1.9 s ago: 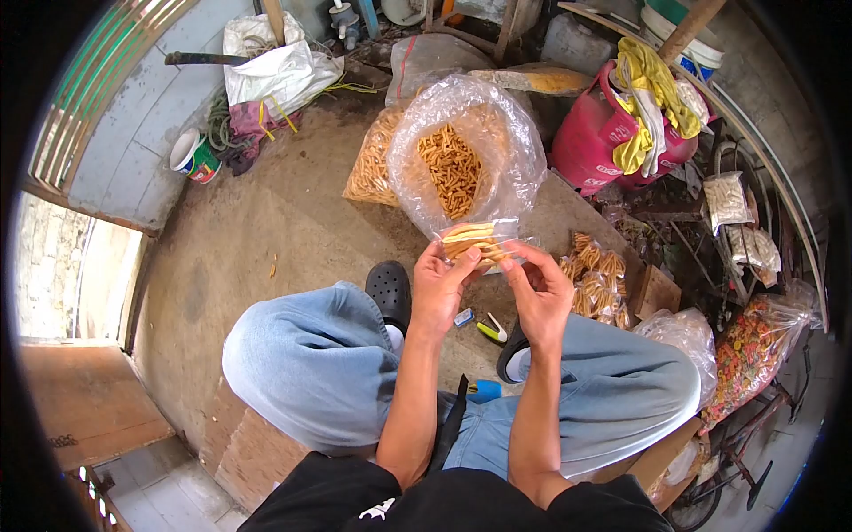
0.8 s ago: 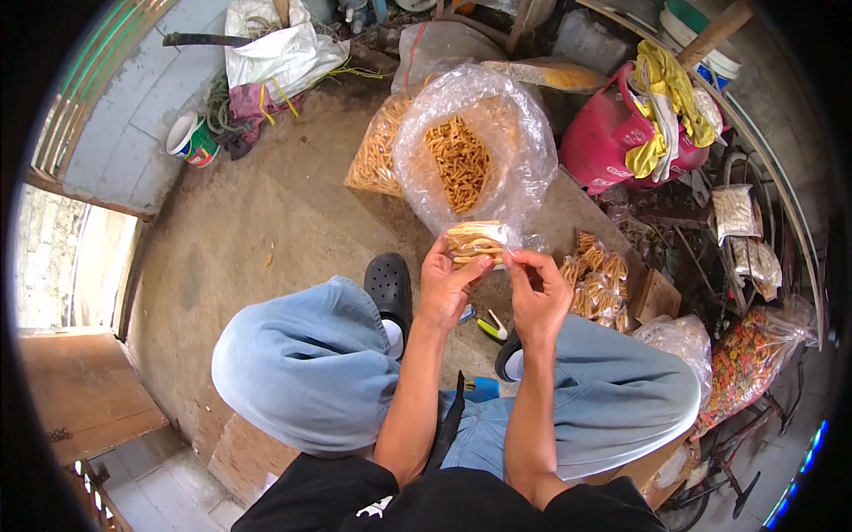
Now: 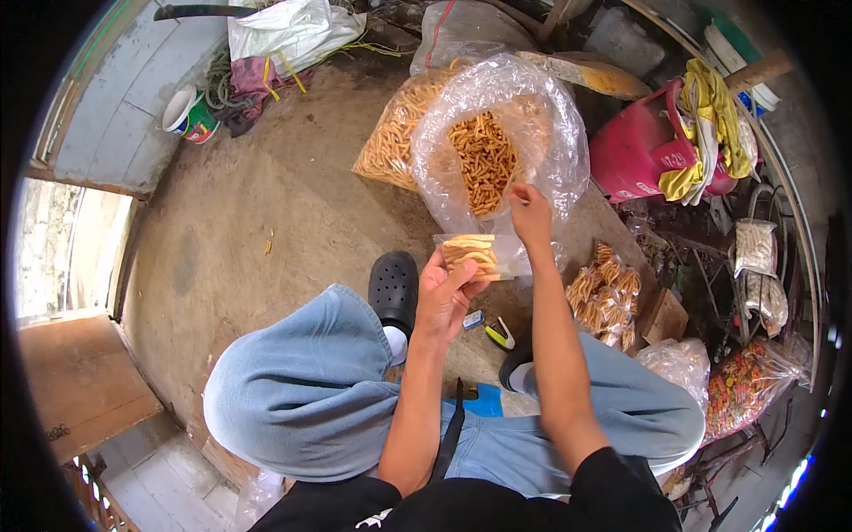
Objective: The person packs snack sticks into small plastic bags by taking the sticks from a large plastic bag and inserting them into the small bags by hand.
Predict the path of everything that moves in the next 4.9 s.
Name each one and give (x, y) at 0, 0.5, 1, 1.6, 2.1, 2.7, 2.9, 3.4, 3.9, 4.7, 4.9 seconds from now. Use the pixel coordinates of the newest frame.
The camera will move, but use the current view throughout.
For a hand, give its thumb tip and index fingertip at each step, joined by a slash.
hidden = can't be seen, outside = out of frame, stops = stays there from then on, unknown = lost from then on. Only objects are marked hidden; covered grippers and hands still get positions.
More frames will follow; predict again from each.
small clear plastic bag of snack sticks: (471, 257) (474, 254) (471, 253) (458, 256) (487, 275) (501, 291) (503, 292) (498, 289) (514, 303) (507, 297) (500, 292)
long wavy snack stick: hidden hidden hidden (515, 170) (558, 276) hidden hidden hidden hidden hidden hidden
short yellow snack stick: hidden hidden hidden (543, 151) (611, 266) (547, 267) (568, 265) (564, 291) (526, 284) hidden hidden
left hand: (472, 263)/(466, 240) (456, 247)/(470, 236) (455, 245)/(465, 235) (438, 253)/(451, 238) (444, 265)/(485, 252) (462, 274)/(487, 252) (466, 273)/(488, 256) (453, 271)/(486, 262) (474, 277)/(502, 272) (501, 285)/(500, 262) (489, 279)/(490, 258)
right hand: (516, 192)/(517, 186) (492, 149)/(494, 137) (499, 151)/(499, 146) (539, 174)/(546, 161) (599, 292)/(609, 272) (540, 289)/(551, 271) (552, 290)/(565, 274) (588, 307)/(586, 292) (552, 295)/(555, 281) (568, 298)/(525, 280) (582, 292)/(540, 270)

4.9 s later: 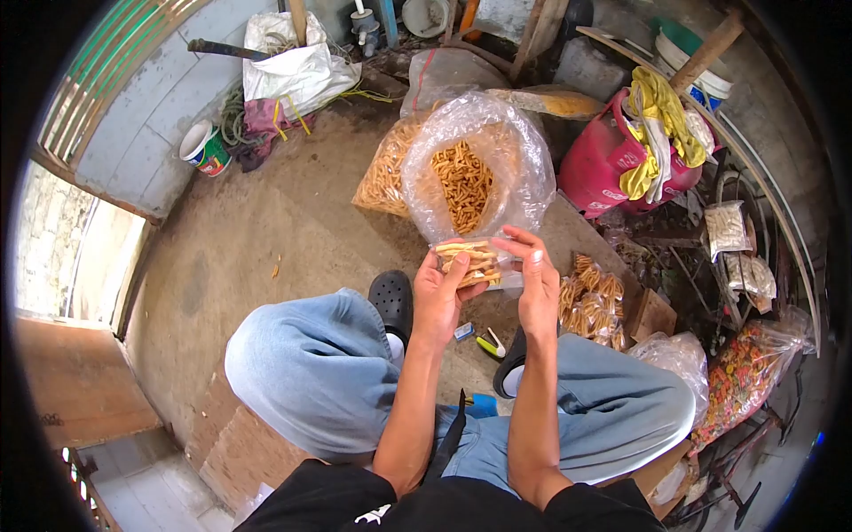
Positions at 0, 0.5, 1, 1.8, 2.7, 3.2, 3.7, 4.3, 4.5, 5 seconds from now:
small clear plastic bag of snack sticks: (470, 262) (431, 261) (432, 262) (414, 257) (455, 262) (453, 262) (454, 260) (449, 265) (444, 266) (434, 259)
long curved snack stick: hidden hidden hidden hidden (489, 241) (460, 243) (472, 237) hidden hidden hidden
left hand: (461, 254)/(462, 241) (413, 250)/(422, 245) (415, 250)/(426, 246) (396, 246)/(405, 241) (416, 249)/(441, 241) (409, 250)/(438, 233) (443, 254)/(445, 235) (457, 263)/(453, 249) (452, 260)/(449, 246) (436, 253)/(439, 239)
right hand: (532, 248)/(500, 240) (536, 220)/(516, 220) (477, 204)/(478, 198) (482, 198)/(482, 191) (523, 237)/(523, 225) (489, 247)/(488, 249) (508, 241)/(501, 246) (472, 260)/(472, 251) (465, 255)/(463, 252) (465, 265)/(463, 245)

